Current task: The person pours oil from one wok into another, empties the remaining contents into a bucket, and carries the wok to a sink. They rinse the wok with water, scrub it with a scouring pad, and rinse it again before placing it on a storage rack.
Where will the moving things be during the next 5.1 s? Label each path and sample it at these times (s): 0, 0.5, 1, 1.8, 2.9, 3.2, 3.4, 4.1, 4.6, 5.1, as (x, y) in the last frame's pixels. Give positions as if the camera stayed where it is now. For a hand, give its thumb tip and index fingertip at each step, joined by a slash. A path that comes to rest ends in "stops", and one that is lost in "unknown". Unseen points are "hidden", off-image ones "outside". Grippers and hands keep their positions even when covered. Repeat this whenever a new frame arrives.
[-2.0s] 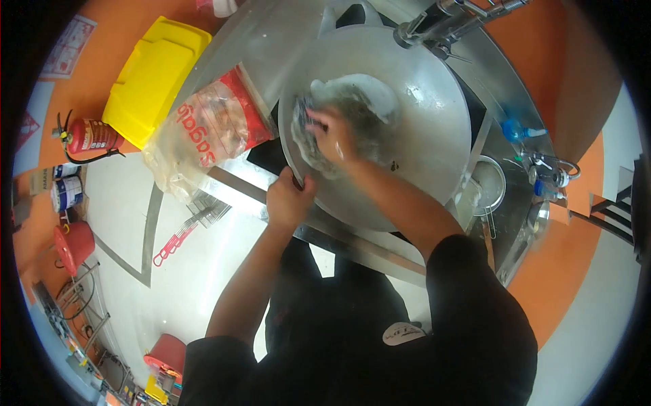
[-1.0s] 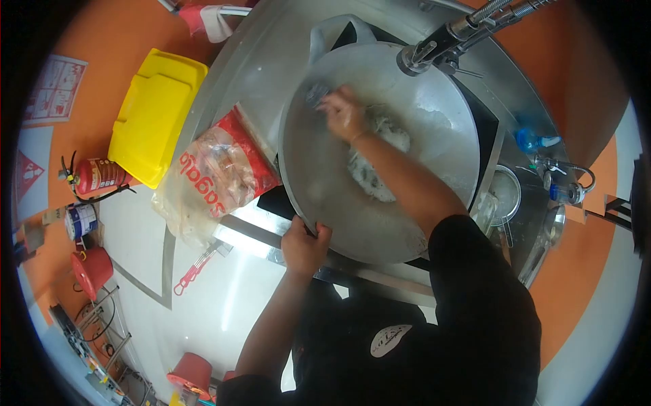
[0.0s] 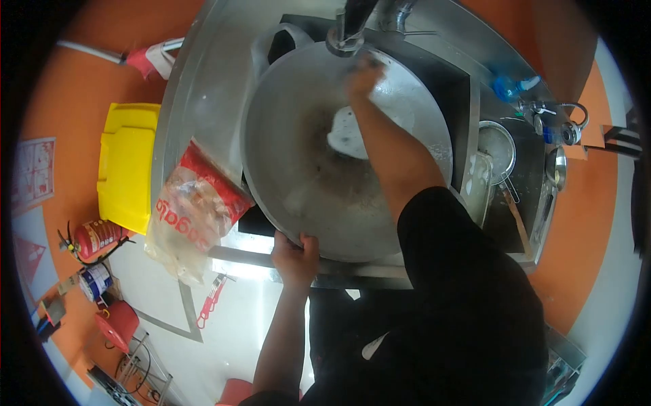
large metal wok: (346, 152) (349, 151) (349, 150) (350, 156) (346, 167) (350, 167) (349, 174) (352, 175) (346, 174) (343, 170)
steel wool scouring pad: (364, 61) (333, 78) (300, 99) (343, 125) (402, 204) (314, 226) (422, 193) (425, 232) (403, 119) (350, 85)
right hand: (383, 55)/(386, 59) (350, 46)/(345, 35) (311, 96)/(312, 87) (342, 114)/(345, 111) (405, 202)/(408, 202) (320, 228)/(323, 225) (428, 202)/(426, 196) (435, 239)/(432, 234) (400, 125)/(402, 117) (347, 99)/(348, 80)

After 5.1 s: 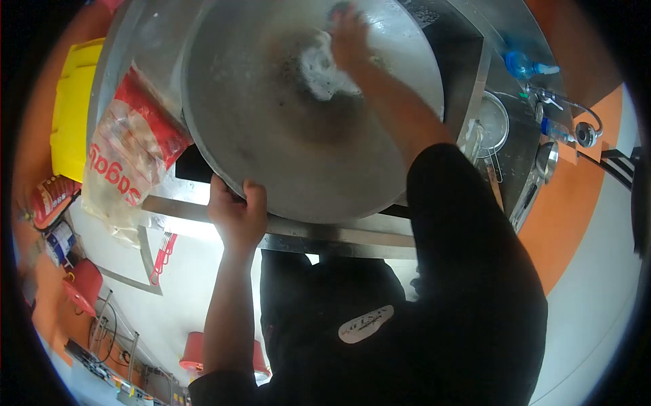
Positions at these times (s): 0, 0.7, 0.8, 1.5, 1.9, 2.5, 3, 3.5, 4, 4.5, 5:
large metal wok: (313, 104) (313, 81) (312, 80) (315, 82) (319, 85) (318, 86) (323, 82) (325, 80) (332, 80) (327, 86) (323, 93)
steel wool scouring pad: (339, 14) (215, 69) (250, 100) (279, 62) (292, 46) (268, 124) outside outside (366, 79) (387, 50) (365, 108)
right hand: (332, 28)/(337, 8) (222, 95)/(221, 54) (268, 120)/(257, 88) (310, 60)/(309, 45) (303, 56)/(295, 35) (279, 138)/(266, 114) (223, 13)/outside outside (381, 94)/(361, 78) (393, 68)/(381, 46) (212, 90)/(222, 57)

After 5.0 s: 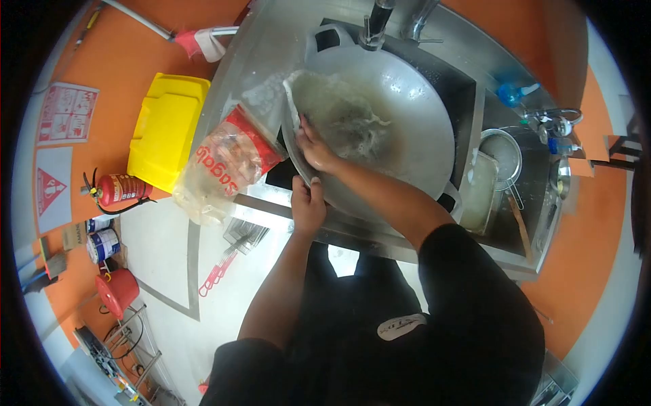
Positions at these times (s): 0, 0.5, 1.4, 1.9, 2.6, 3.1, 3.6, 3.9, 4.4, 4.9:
large metal wok: (366, 134) (371, 141) (474, 146) (499, 149) (432, 130) (409, 119) (411, 123) (401, 123) (381, 121) (376, 119)
steel wool scouring pad: (395, 148) (370, 213) (546, 108) (557, 68) (493, 132) (461, 93) (423, 94) (436, 101) (407, 93) (446, 109)
left hand: (317, 178)/(315, 182) (320, 168)/(315, 173) (480, 37)/(429, 30) (539, 78)/(491, 74) (446, 59)/(416, 65) (420, 59)/(398, 67) (406, 55)/(385, 64) (394, 48)/(374, 57) (369, 49)/(354, 55) (362, 47)/(347, 56)
right hand: (297, 130)/(302, 110) (373, 223)/(364, 206) (529, 123)/(508, 86) (548, 80)/(546, 56) (497, 129)/(498, 122) (449, 88)/(450, 86) (432, 115)/(438, 103) (437, 116)/(440, 110) (409, 108)/(410, 99) (400, 111)/(402, 103)

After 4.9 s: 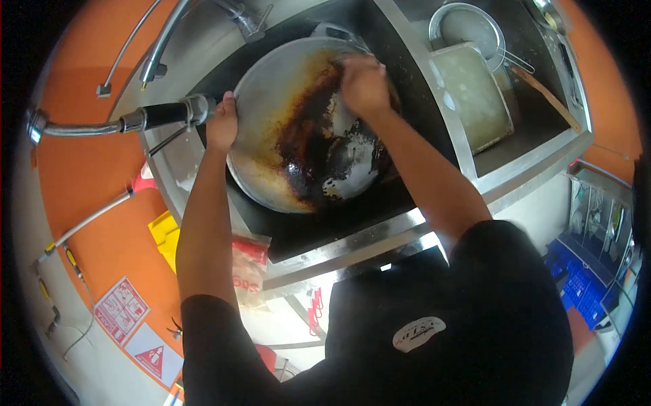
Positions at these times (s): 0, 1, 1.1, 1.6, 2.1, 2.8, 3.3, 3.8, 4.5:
steel wool scouring pad: (354, 61) (402, 113) hidden hidden hidden hidden (349, 144) (374, 79) (345, 54)
left hand: (227, 91)/(232, 103) (232, 84)/(241, 95) (233, 85)/(236, 97) (231, 89)/(238, 101) (238, 92)/(248, 96) (238, 82)/(244, 94) (241, 78)/(241, 93) (241, 77)/(240, 92) (238, 70)/(237, 83)
right hand: (310, 117)/(306, 104) (394, 102)/(397, 102) (358, 83)/(366, 81) (395, 119)/(397, 119) (283, 87)/(294, 72) (325, 94)/(347, 79) (371, 164)/(350, 168) (375, 89)/(377, 77) (330, 53)/(337, 49)

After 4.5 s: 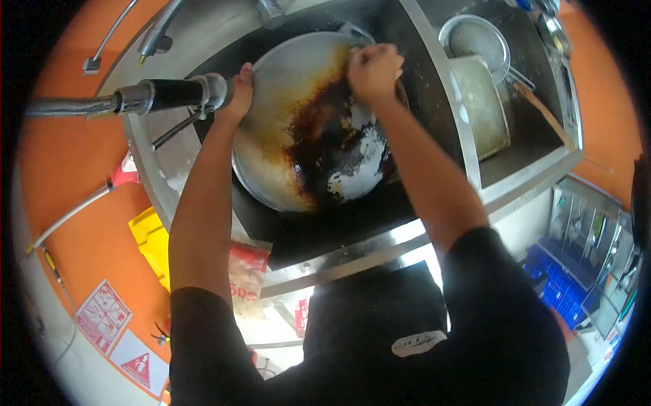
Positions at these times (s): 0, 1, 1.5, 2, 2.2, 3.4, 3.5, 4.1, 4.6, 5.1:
large metal wok: (317, 122) (324, 122) (346, 119) (350, 115) (344, 118) (344, 123) (341, 122) (348, 116) (354, 118) (331, 120)
steel wool scouring pad: (364, 53) (304, 115) (452, 88) stops
left hand: (246, 56)/(240, 71) (245, 66)/(248, 81) (249, 68)/(247, 87) (247, 71)/(240, 89) (246, 73)/(238, 92) (269, 64)/(239, 78) (269, 59)/(239, 74) (266, 60)/(246, 72) (278, 50)/(251, 68) (216, 81)/(200, 125)
right hand: (352, 50)/(359, 47) (310, 130)/(307, 124) outside/(520, 3) outside unknown

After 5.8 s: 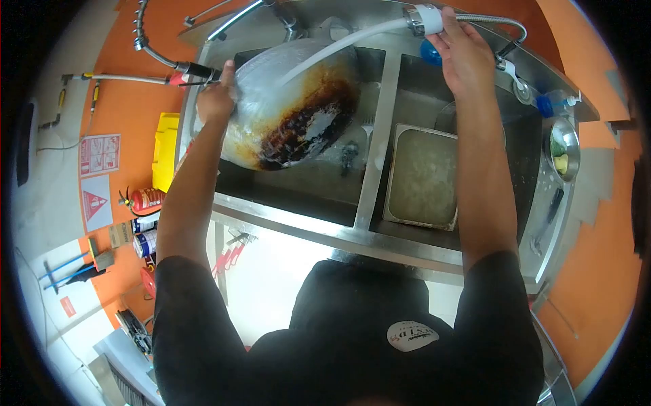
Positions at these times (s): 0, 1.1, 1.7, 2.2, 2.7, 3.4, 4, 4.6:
large metal wok: (288, 105) (265, 162) (274, 168) (280, 180) (296, 201) (284, 180) (308, 178) (302, 179)
left hand: (232, 63)/(225, 89) (236, 160)/(230, 179) (212, 186)/(220, 174) (194, 163)/(203, 149) (203, 240)/(176, 214) (167, 209)/(190, 195) (242, 243)/(247, 240) (259, 258)/(272, 246)
right hand: (451, 11)/(440, 13) (315, 117)/(334, 123) (345, 229)/(344, 206) (395, 207)/(378, 191) (411, 218)/(398, 205) (410, 154)/(391, 150) (415, 123)/(401, 128) (416, 193)/(402, 192)

